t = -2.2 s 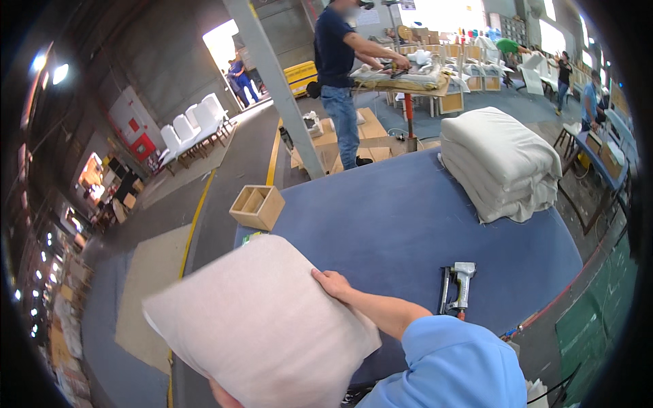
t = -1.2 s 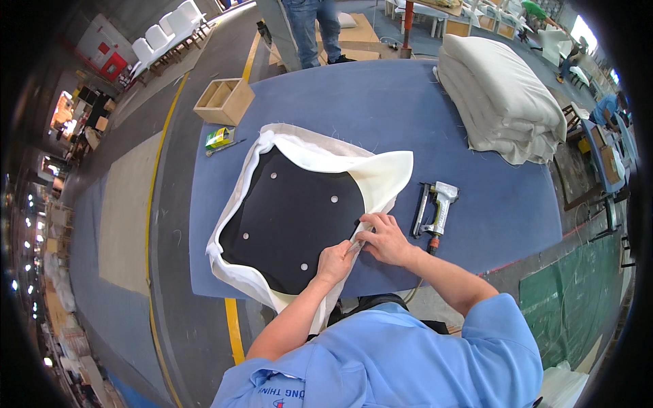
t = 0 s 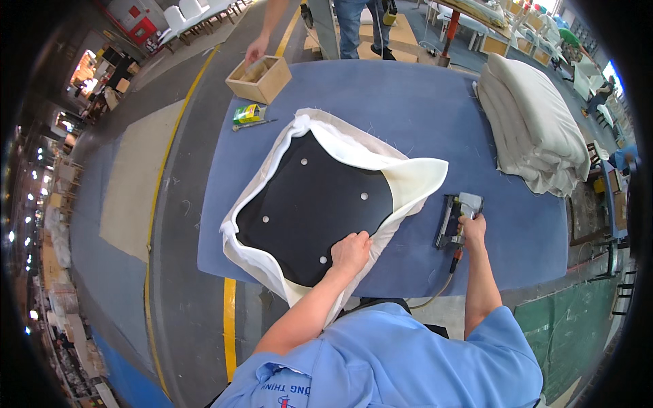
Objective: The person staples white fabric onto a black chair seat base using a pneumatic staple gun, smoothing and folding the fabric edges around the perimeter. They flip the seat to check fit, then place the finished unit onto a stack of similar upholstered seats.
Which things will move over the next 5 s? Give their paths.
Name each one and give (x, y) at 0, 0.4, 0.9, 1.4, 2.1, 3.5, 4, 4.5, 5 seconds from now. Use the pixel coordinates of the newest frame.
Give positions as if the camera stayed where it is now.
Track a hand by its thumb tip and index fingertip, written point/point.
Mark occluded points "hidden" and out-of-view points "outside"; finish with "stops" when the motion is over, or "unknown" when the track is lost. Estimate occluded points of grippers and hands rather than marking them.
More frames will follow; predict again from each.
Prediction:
black chair seat with white fabric cover: (316, 206) (318, 207) (316, 209) (313, 215) (316, 211) (312, 212) (341, 219) (349, 192) (352, 107)
silver pneumatic staple gun: (459, 220) (421, 245) (383, 252) (442, 255) (448, 232) stops
left hand: (372, 240)/(364, 242) (370, 241)/(363, 243) (373, 242)/(368, 244) (279, 243)/(277, 242) (257, 255)/(261, 253) (351, 235)/(331, 238) (336, 261)/(319, 253) (358, 24)/(418, 55) (311, 100)/(349, 19)
right hand: (460, 216)/(465, 213) (412, 253)/(416, 225) (388, 268)/(381, 238) (437, 243)/(437, 237) (366, 176)/(383, 159) (349, 98)/(371, 164) (357, 134)/(369, 185) (334, 163)/(338, 192) (312, 204)/(301, 187)

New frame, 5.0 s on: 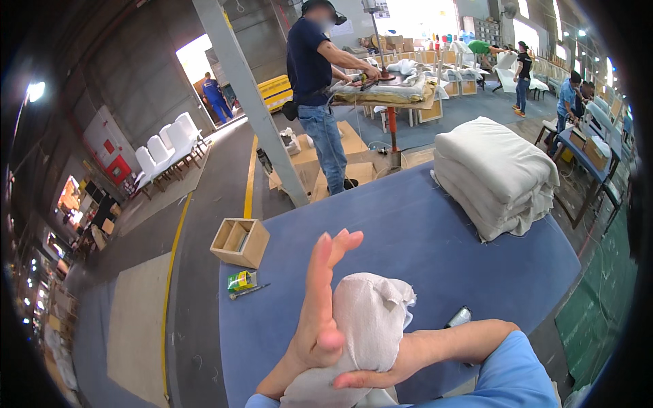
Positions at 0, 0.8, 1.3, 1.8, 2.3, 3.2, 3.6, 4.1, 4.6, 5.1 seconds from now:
black chair seat with white fabric cover: (357, 342) (339, 325) (331, 328) (331, 320) (324, 326) (325, 372) (328, 386) (338, 391) outside (327, 376)
left hand: (326, 352)/(325, 232) (314, 345)/(303, 232) (262, 346)/(276, 239) (288, 340)/(276, 224) (335, 375)/(280, 259) (329, 386)/(296, 307) (319, 384)/(286, 319) (322, 402)/(287, 353) outside/(298, 374) (269, 363)/(256, 340)
right hand: (343, 388)/(328, 374) (321, 394)/(322, 380) (313, 393)/(310, 379) (306, 391)/(299, 375) (303, 399)/(292, 382) (310, 404)/(304, 388) (312, 394)/(314, 402) outside (359, 383)/(317, 357) (461, 330)/(470, 323)

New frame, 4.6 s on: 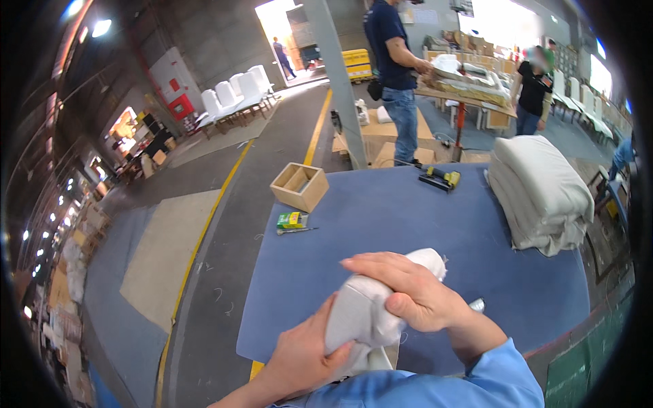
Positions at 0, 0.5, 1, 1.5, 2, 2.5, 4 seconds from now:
black chair seat with white fabric cover: (372, 321) (346, 309) (339, 304) (327, 311) (332, 310) (359, 329) (284, 292)
silver pneumatic staple gun: (476, 307) (467, 326) (460, 320) (354, 287) (348, 290) (458, 326) (486, 320)
left hand: (348, 343)/(330, 295) (303, 284)/(297, 263) (312, 269)/(301, 247) (317, 273)/(302, 246) (318, 279)/(303, 247) (344, 347)/(312, 300) (248, 361)/(257, 338)
right hand: (391, 292)/(360, 268) (467, 324)/(476, 321) (451, 321)/(454, 310) (352, 307)/(343, 263) (356, 300)/(338, 265) (451, 310)/(452, 308) (344, 213)/(332, 207)

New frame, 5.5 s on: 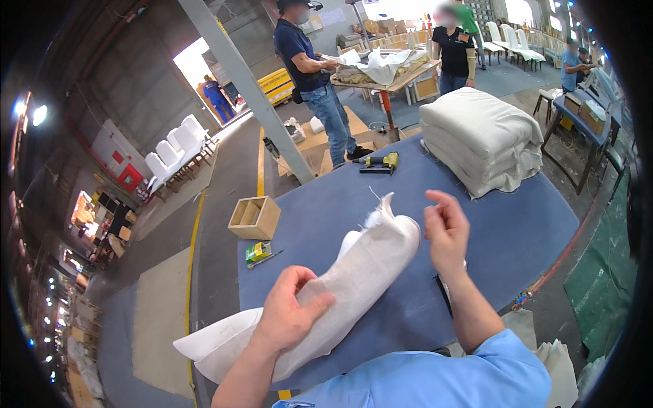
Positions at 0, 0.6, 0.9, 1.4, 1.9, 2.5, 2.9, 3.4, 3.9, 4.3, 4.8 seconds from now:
black chair seat with white fabric cover: (326, 301) (350, 309) (368, 310) (391, 298) (390, 289) (349, 295) (341, 294) (345, 307) (360, 308) (361, 314) (353, 316)
left hand: (333, 297)/(318, 282) (372, 330)/(364, 323) (368, 313)/(366, 283) (390, 289)/(390, 255) (363, 301)/(359, 263) (337, 289)/(350, 281) (323, 283)/(336, 273) (333, 292)/(348, 278) (350, 297)/(366, 288) (368, 298)/(382, 298) (348, 306)/(359, 291)
right hand: (425, 215)/(422, 200) (415, 321)/(411, 304) (400, 328)/(411, 314) (373, 351)/(393, 337) (316, 365)/(320, 354) (290, 322)/(289, 312) (309, 358)/(311, 340) (362, 313)/(373, 236) (321, 335)/(306, 312) (373, 275)/(372, 266) (370, 305)/(364, 295)

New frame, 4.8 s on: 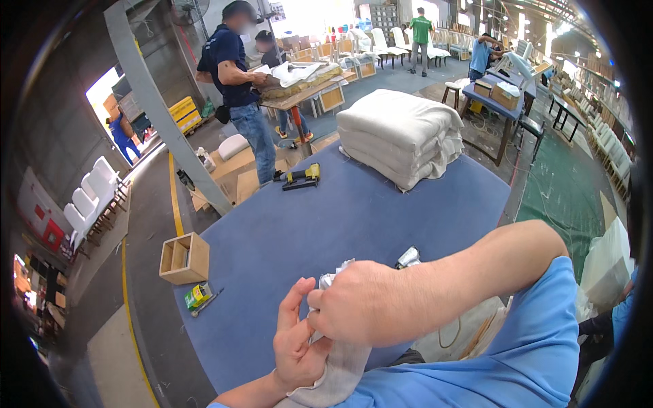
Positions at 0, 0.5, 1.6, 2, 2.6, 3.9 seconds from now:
black chair seat with white fabric cover: (342, 342) (325, 329) (325, 311) (330, 320) (329, 319) (302, 334)
left hand: (328, 334)/(336, 314) (323, 347)/(321, 331) (298, 347)/(298, 312) (304, 346)/(309, 317) (309, 341)/(320, 320) (271, 334)/(275, 322)
right hand: (356, 323)/(344, 317) (321, 330)/(308, 317) outside/(237, 389) outside/(300, 394) outside (376, 254)/(328, 218)

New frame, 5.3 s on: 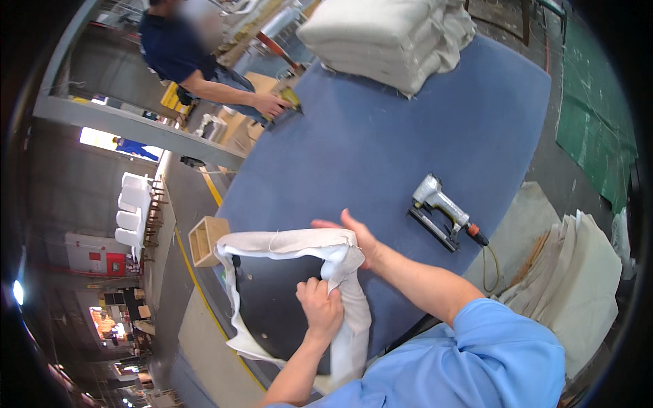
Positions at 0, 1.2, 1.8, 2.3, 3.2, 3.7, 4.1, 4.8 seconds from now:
black chair seat with white fabric cover: (294, 304) (312, 289) (308, 299) stops
silver pneumatic staple gun: (440, 211) (440, 211) (440, 211) (440, 211) (417, 230) (373, 275) (371, 277) (441, 212)
left hand: (335, 287)/(331, 291) (351, 287)/(348, 292) (357, 279)/(354, 284) (355, 280)/(352, 287) (354, 283)/(350, 287) (359, 279)/(356, 281) (361, 279)/(357, 283) (310, 317)/(302, 313)
right hand: (342, 211)/(308, 226) (364, 276)/(378, 245) (363, 264)/(360, 261) (354, 273)/(349, 270) (415, 252)/(408, 220) (380, 288)/(363, 263) (378, 286)/(361, 267) (429, 208)/(437, 202)

